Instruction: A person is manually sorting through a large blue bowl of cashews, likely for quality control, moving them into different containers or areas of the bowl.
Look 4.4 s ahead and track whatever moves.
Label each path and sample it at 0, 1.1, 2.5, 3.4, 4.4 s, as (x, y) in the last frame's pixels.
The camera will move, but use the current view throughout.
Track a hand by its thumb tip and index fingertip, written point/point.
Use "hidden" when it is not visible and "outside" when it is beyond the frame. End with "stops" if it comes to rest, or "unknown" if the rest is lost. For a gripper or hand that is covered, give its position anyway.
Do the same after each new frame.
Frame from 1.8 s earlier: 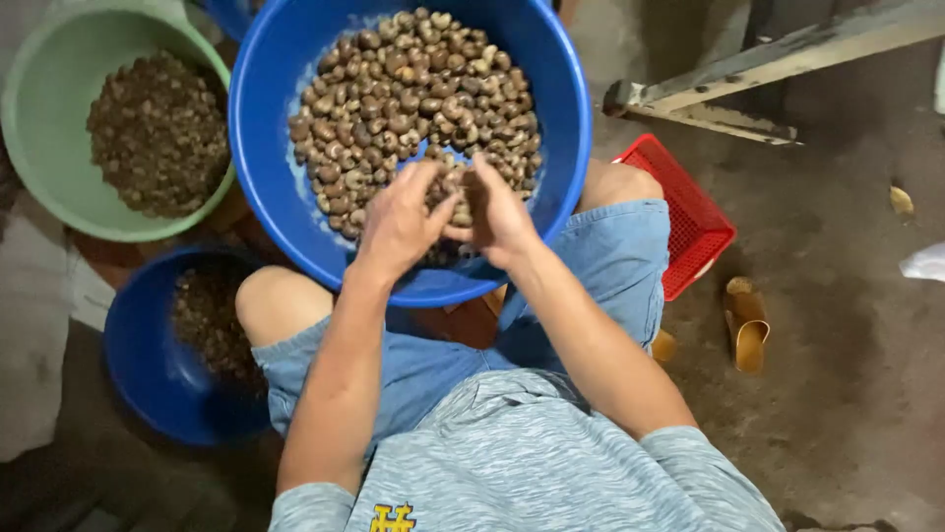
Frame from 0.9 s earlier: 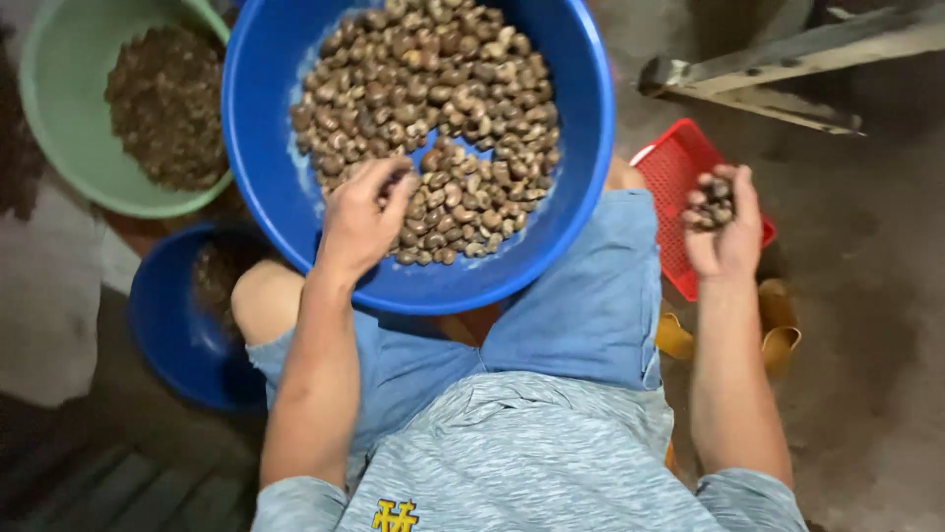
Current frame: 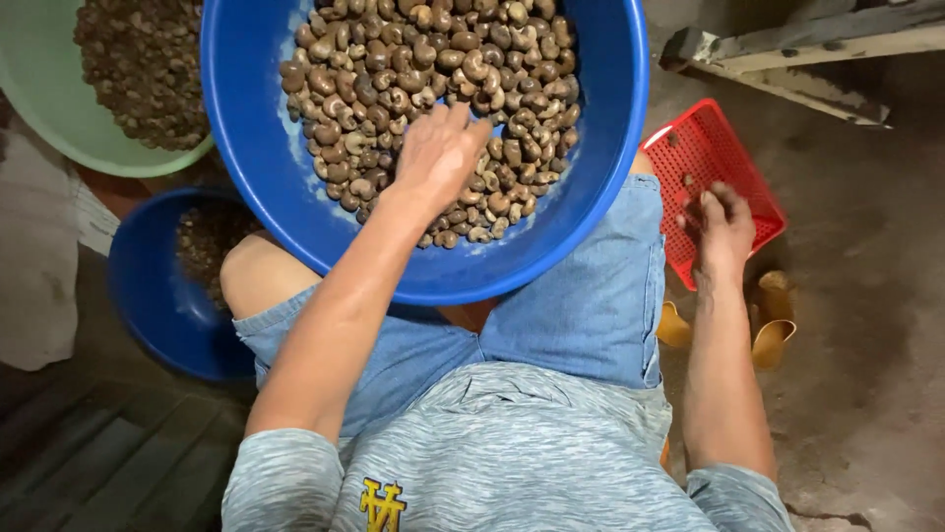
handful of cashews: hidden hidden (525, 124) hidden (590, 161)
left hand: (480, 144)/(479, 145) (396, 160)/(403, 145) (367, 163)/(382, 119) (371, 146)/(363, 123) (399, 217)/(408, 213)
right hand: (706, 193)/(715, 185) (475, 111)/(475, 104) (538, 79)/(514, 89) (445, 134)/(461, 130) (605, 99)/(580, 124)

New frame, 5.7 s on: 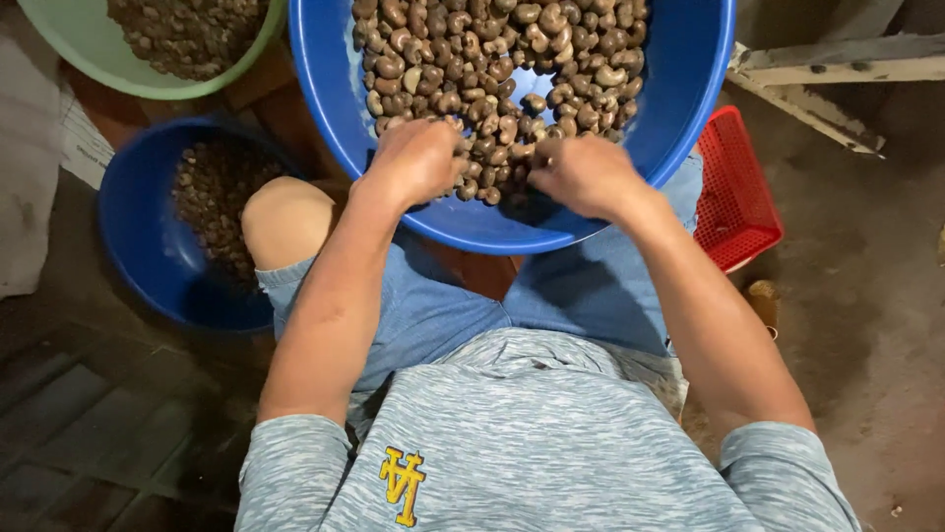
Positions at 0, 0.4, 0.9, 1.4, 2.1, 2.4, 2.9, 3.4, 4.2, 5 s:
handful of cashews: hidden hidden hidden hidden hidden (691, 124) (727, 135) hidden hidden (649, 144)
left hand: (458, 156)/(439, 174) (450, 175)/(445, 187) (452, 113)/(463, 118) (464, 110)/(467, 120) (473, 185)/(459, 179) (464, 177)/(459, 184) (522, 191)/(515, 196) (475, 187)/(468, 181) (481, 178)/(481, 179) (499, 173)/(490, 176)
right hand: (536, 180)/(546, 176) (562, 136)/(556, 132) (535, 175)/(532, 164) (525, 172)/(527, 155) (617, 127)/(604, 122) (731, 74)/(692, 90) (764, 87)/(740, 96) (577, 168)/(583, 162) (548, 165)/(536, 161) (672, 93)/(633, 97)

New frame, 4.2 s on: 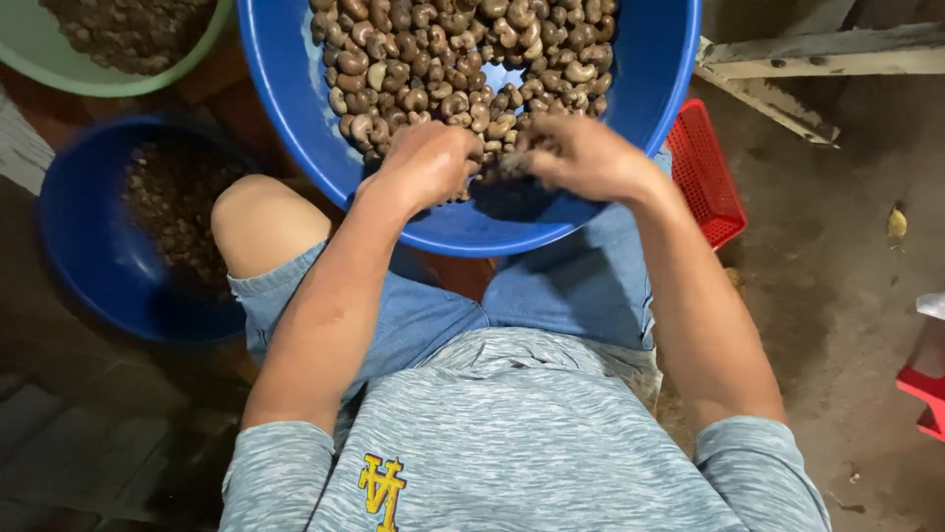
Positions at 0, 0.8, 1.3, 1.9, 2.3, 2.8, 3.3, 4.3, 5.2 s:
handful of cashews: hidden (754, 129) (650, 123) (565, 118) (523, 115) (821, 110) (706, 227) (709, 220) (709, 220)
left hand: (468, 174)/(467, 176) (485, 169)/(475, 172) (444, 113)/(455, 118) (443, 93)/(451, 106) (520, 113)/(522, 97) (492, 118)/(499, 108) (488, 170)/(482, 153) (488, 167)/(484, 161) (492, 193)/(503, 178)
right hand: (535, 160)/(522, 155) (660, 85)/(621, 89) (525, 171)/(518, 148) (493, 137)/(497, 143) (510, 92)/(475, 82) (695, 67)/(672, 105) (704, 222)/(688, 224) (626, 277)/(624, 277) (633, 336)/(635, 339)

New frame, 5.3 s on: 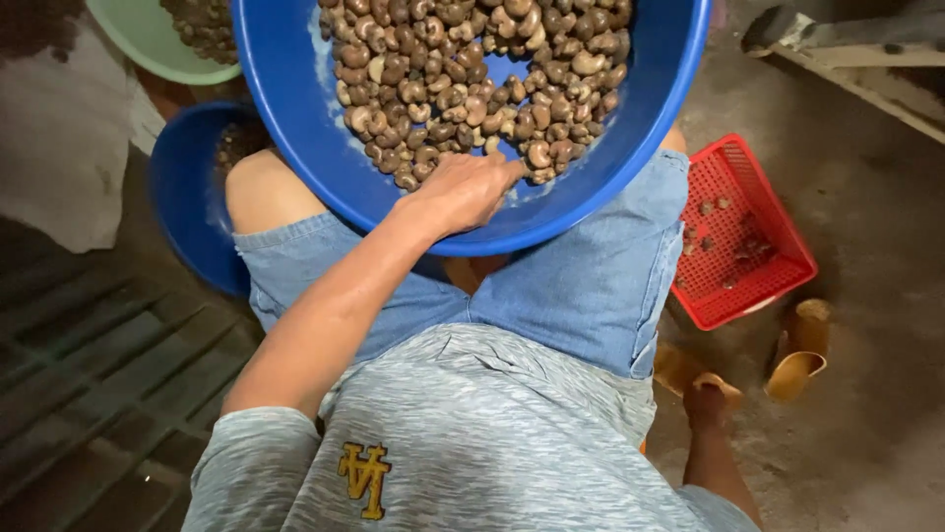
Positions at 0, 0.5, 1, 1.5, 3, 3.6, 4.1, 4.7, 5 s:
left hand: (497, 196)/(512, 183) (523, 171)/(528, 168) (412, 159)/(423, 153) (465, 194)/(499, 182) (367, 107)/(373, 83) (383, 86)/(382, 64) (414, 164)/(407, 179) (399, 152)/(386, 147) (296, 50)/(319, 63)
right hand: (700, 385)/(703, 388) (685, 255)/(699, 240) (555, 107)/(550, 81) (608, 24)/(588, 18) (476, 143)/(476, 141) (455, 185)/(448, 174) (500, 170)/(517, 155) (465, 173)/(468, 168) (485, 164)/(486, 156)

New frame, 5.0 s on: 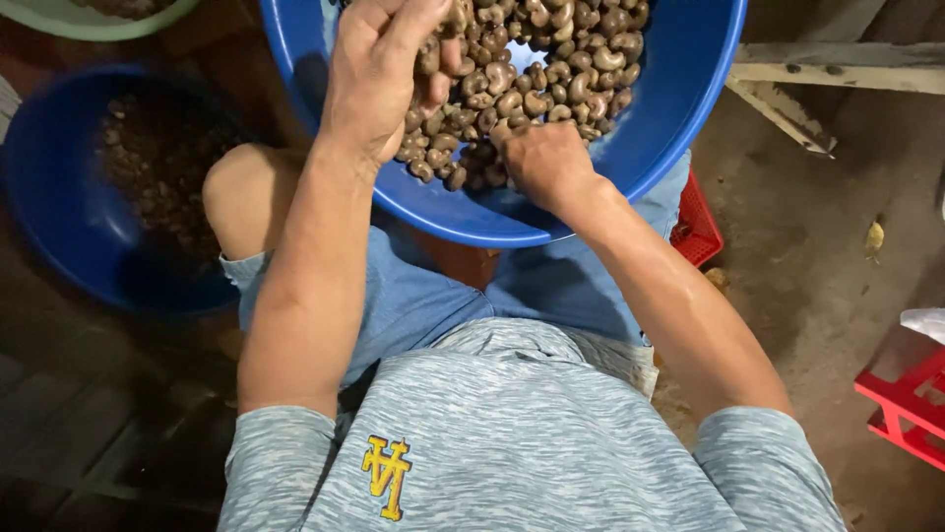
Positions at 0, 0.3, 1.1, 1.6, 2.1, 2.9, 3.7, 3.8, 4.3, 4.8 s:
handful of cashews: (439, 44) (447, 68) (492, 116) (515, 140) (565, 147) (668, 273) (698, 235) stops
left hand: (437, 1)/(450, 21) (474, 32)/(480, 36) (478, 46)/(476, 53) (534, 56)/(525, 53) (555, 101)/(570, 66) (569, 143)/(586, 143) (531, 112)/(549, 95) (521, 114)/(524, 112) (522, 152)/(511, 154) (489, 176)/(485, 174)
right hand: (515, 149)/(514, 142) (538, 140)/(526, 131) (485, 136)/(491, 130) (526, 109)/(500, 114) (601, 78)/(565, 100) (690, 262)/(682, 263) (764, 176)/(770, 156) (743, 158)/(752, 134) (606, 121)/(607, 99) (603, 123)/(603, 99)

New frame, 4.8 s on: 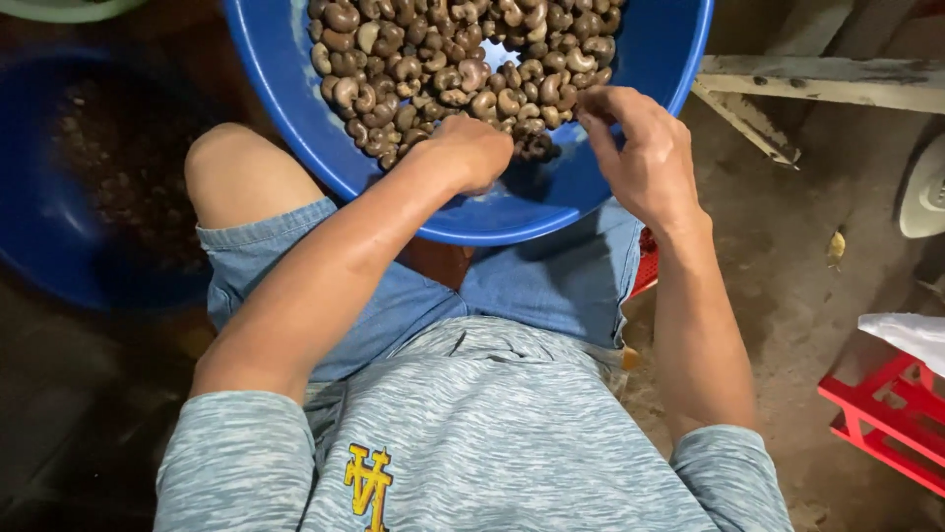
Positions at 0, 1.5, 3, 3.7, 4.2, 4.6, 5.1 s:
left hand: (473, 174)/(469, 171) (499, 139)/(516, 138) (520, 164)/(529, 144) (509, 160)/(503, 162) (500, 164)/(493, 169) (471, 94)/(488, 79) (432, 143)/(468, 133)
right hand: (586, 120)/(586, 96) (687, 88)/(687, 65) (651, 189)/(645, 179) (714, 165)/(711, 148) (592, 136)/(586, 121) (571, 139)/(568, 124) (579, 134)/(562, 106)

